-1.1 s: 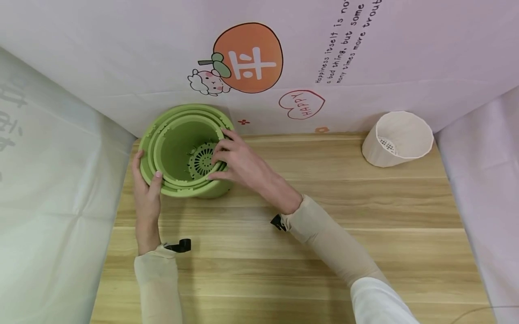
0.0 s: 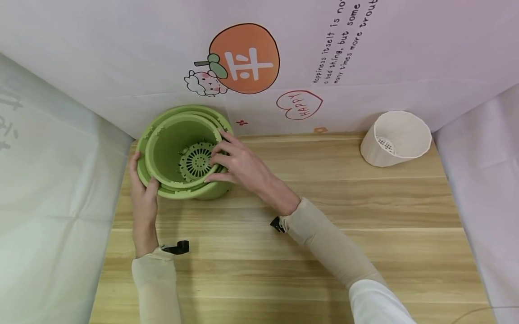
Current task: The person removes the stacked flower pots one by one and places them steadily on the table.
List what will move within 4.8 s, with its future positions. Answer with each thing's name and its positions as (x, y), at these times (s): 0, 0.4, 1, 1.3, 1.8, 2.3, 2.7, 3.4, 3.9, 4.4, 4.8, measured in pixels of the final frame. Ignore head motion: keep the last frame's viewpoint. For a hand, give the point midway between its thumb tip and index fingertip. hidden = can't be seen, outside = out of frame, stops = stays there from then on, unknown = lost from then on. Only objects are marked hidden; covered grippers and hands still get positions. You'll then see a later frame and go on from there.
small green flower pot: (187, 151) (186, 151) (187, 152) (188, 153) (184, 151) (184, 151) (186, 150) (183, 148) (180, 141) (177, 137) (177, 131)
right hand: (213, 172) (214, 173) (215, 173) (214, 171) (214, 172) (217, 174) (214, 172) (214, 168) (213, 163) (210, 161) (211, 157)

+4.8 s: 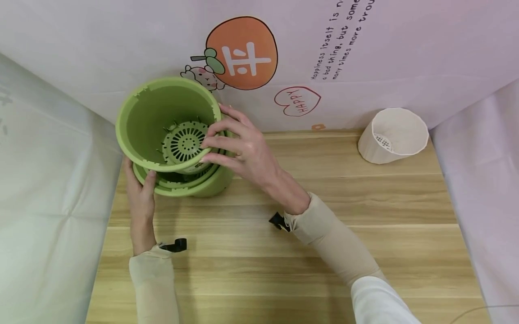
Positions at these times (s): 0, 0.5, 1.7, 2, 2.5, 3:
small green flower pot: (173, 128) (169, 122) (204, 107) (212, 106) (238, 104) (254, 99)
right hand: (208, 154) (207, 150) (237, 140) (245, 138) (268, 136) (284, 132)

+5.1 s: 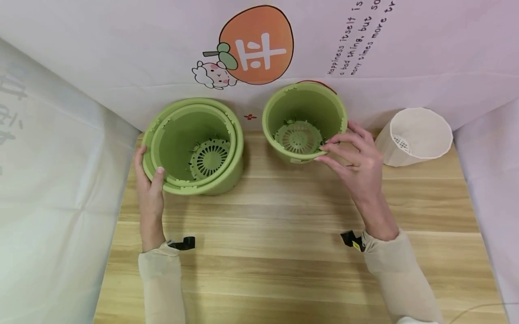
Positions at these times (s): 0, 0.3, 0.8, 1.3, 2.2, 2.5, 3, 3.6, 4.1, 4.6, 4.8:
small green flower pot: (303, 123) (306, 125) (314, 129) (319, 131) (340, 136) (347, 136) (351, 137) (355, 137) stops
right hand: (327, 152) (327, 155) (335, 157) (340, 160) (358, 162) (363, 163) (367, 164) (371, 165) stops

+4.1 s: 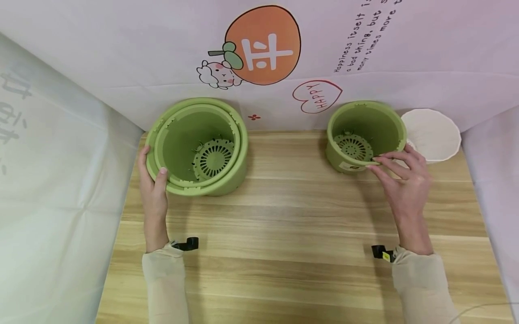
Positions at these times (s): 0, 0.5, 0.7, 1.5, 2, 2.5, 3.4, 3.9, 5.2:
right hand: (380, 164) (380, 164) (379, 164) (380, 164) (379, 161) (370, 152) (333, 149) (319, 146) (288, 149)

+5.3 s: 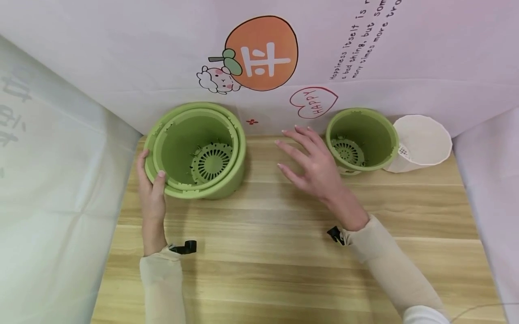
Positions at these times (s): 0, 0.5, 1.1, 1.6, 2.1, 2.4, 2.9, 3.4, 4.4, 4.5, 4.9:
right hand: (282, 154) (269, 157) (253, 161) (243, 163) (231, 165) (229, 168) (227, 171) stops

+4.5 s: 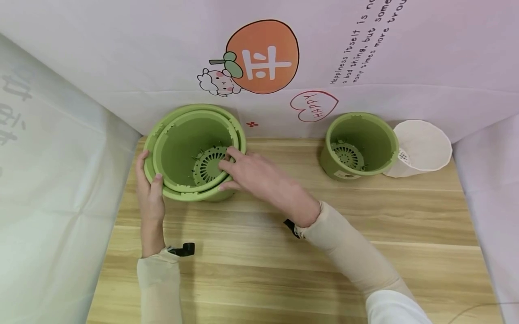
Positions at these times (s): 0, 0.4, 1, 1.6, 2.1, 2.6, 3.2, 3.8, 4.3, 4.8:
medium green flower pot: (195, 154) (196, 153) (199, 152) (199, 152) (198, 152) (196, 150) (191, 145) (184, 141) (180, 136) (175, 129)
right hand: (225, 179) (226, 176) (230, 175) (231, 181) (231, 178) (230, 176) (226, 174) (220, 171) (217, 167) (215, 161)

